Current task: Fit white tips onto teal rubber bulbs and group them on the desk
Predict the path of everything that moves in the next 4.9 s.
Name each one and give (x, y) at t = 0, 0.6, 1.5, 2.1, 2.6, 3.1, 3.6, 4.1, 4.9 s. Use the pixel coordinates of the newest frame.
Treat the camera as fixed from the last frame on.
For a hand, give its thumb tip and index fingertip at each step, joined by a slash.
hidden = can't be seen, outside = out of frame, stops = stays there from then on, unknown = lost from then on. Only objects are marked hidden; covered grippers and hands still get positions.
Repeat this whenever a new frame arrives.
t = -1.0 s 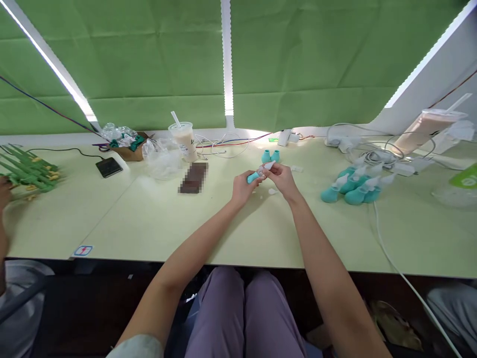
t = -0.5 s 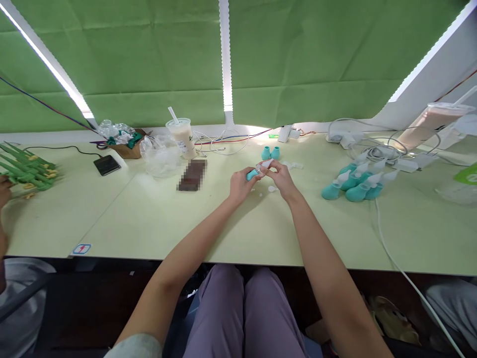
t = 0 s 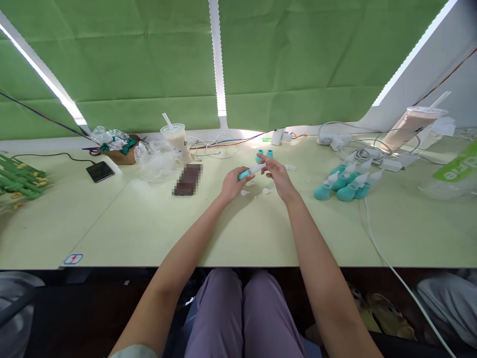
teal bulb with white tip: (247, 174) (248, 177) (296, 165) (304, 167) (330, 168) (324, 178) stops
left hand: (254, 174)/(252, 172) (256, 176)/(253, 175) (243, 168)/(243, 163) (249, 175)/(252, 174) (247, 178)/(249, 180) (241, 177)/(245, 179) (242, 179)/(245, 179) (253, 183)/(257, 178) (256, 195)/(256, 195)
right hand: (264, 161)/(256, 162) (261, 168)/(259, 167) (291, 164)/(296, 163) (300, 166)/(304, 164) (329, 158)/(338, 153) (329, 166)/(339, 163) (316, 159)/(327, 153) (274, 178)/(270, 176) (268, 196)/(265, 185)

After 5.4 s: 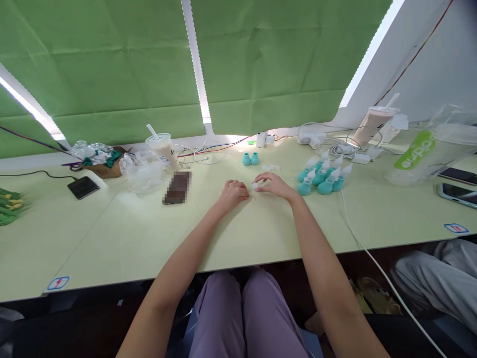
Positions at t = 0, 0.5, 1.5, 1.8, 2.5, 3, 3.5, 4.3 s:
white plastic collar: (256, 186) (264, 179) (247, 183) stops
left hand: (247, 197)/(249, 198) (254, 198)/(258, 197) (247, 184)/(244, 181) (245, 181)/(244, 176) (248, 187)/(249, 181) (247, 179)/(246, 177) (248, 180)/(245, 180) (248, 181)/(245, 182)
right hand: (255, 190)/(254, 185) (262, 184)/(260, 178) (245, 185)/(246, 183) (247, 182)/(248, 182) (258, 171)/(257, 171) (250, 176)/(248, 176) (247, 179)/(247, 179) (246, 180)/(247, 180)

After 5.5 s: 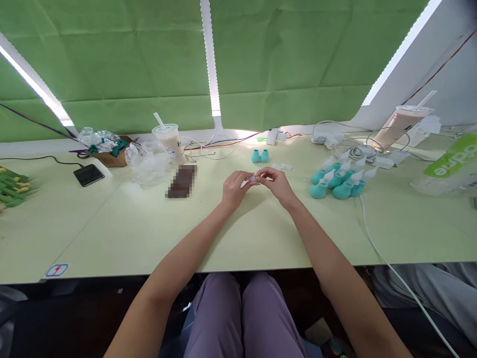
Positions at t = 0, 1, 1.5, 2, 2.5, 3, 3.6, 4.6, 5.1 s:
left hand: (258, 181)/(253, 178) (258, 184)/(253, 179) (256, 182)/(252, 181) (255, 182)/(253, 180) (253, 184)/(252, 183) (256, 186)/(256, 186) (259, 181)/(256, 178) (235, 186)/(235, 182) (235, 187)/(234, 183)
right hand: (255, 178)/(256, 178) (256, 178)/(257, 179) (258, 180)/(258, 181) (256, 179)/(256, 178) (255, 180)/(257, 181) (258, 184)/(260, 185) (263, 175)/(258, 174) (251, 187)/(249, 184) (281, 174)/(277, 171)

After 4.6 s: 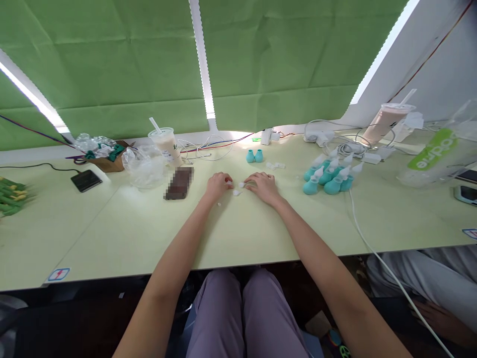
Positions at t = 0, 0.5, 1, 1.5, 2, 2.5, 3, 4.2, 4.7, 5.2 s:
white plastic collar: hidden hidden hidden hidden hidden hidden (234, 171) (242, 176) stops
small translucent valve insert: (270, 166) (270, 166) (270, 166) (270, 166) (270, 166) (266, 164) (237, 170) (245, 174) hidden hidden
left hand: (232, 186)/(231, 183) (232, 187)/(230, 183) (227, 185)/(229, 181) (230, 180)/(229, 176) (226, 173)/(228, 175) (227, 174)/(229, 177) (242, 171)/(242, 173) (250, 178)/(249, 173) stops
right hand: (247, 186)/(245, 184) (275, 173)/(272, 171) (267, 184)/(266, 181) (274, 177)/(271, 172) (276, 172)/(270, 167) (269, 167)/(264, 166) (243, 176)/(236, 164) (246, 167)/(247, 173) (243, 173)/(246, 174) (249, 167)/(248, 169)

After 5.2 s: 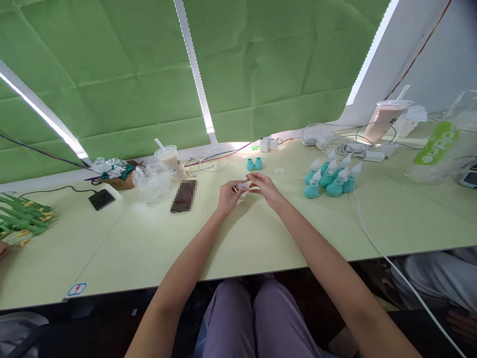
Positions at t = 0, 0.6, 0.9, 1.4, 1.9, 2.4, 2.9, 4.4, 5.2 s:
white plastic collar: (241, 186) (241, 188) (243, 185) (241, 183) (229, 176) (212, 174) (219, 175) (236, 184) (237, 184)
white pointed nozzle tip: (243, 195) (243, 195) (243, 195) (243, 195) (243, 195) (237, 193) (231, 192) (245, 183) (246, 183)
left hand: (248, 187)/(247, 183) (244, 188)/(248, 182) (246, 187)/(247, 180) (245, 185)/(244, 180) (230, 174)/(230, 172) (214, 170)/(215, 170) (222, 173)/(223, 172) (242, 186)/(242, 181) (243, 185)/(242, 181)
right hand: (247, 177)/(246, 178) (244, 185)/(241, 186) (246, 183)/(244, 183) (246, 181)/(243, 181) (245, 182)/(242, 183) (232, 199)/(217, 200) (234, 193)/(229, 191) (243, 185)/(247, 184) (240, 185)/(245, 183)

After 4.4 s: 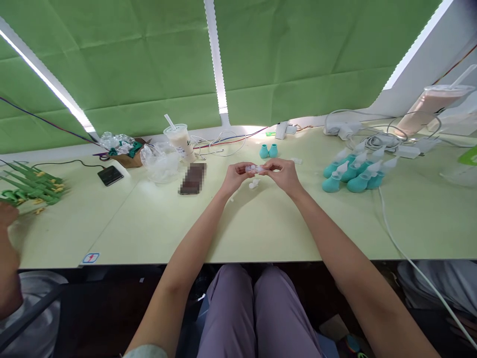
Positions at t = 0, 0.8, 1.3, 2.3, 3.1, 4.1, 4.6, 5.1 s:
teal rubber bulb: (273, 151) (273, 151) (273, 151) (272, 150) (261, 176) (260, 177) (258, 176) (250, 170)
white plastic collar: (250, 169) (251, 169) (270, 160) (279, 144) (273, 165) (275, 167) (272, 167) (261, 161)
white pointed nozzle tip: (259, 169) (260, 170) (276, 158) (281, 143) (281, 157) (280, 164) (278, 164) (270, 154)
left hand: (257, 172)/(256, 167) (258, 171)/(256, 167) (237, 157)/(244, 157) (238, 162)/(242, 164) (265, 179)/(265, 175) (267, 178)/(265, 179) (267, 177)/(264, 176) (259, 170)/(257, 170)
right hand: (258, 170)/(262, 170) (255, 171)/(259, 169) (266, 159)/(267, 159) (273, 147)/(278, 146) (273, 153)/(271, 164) (266, 159)/(274, 171) (265, 161)/(273, 174) unknown

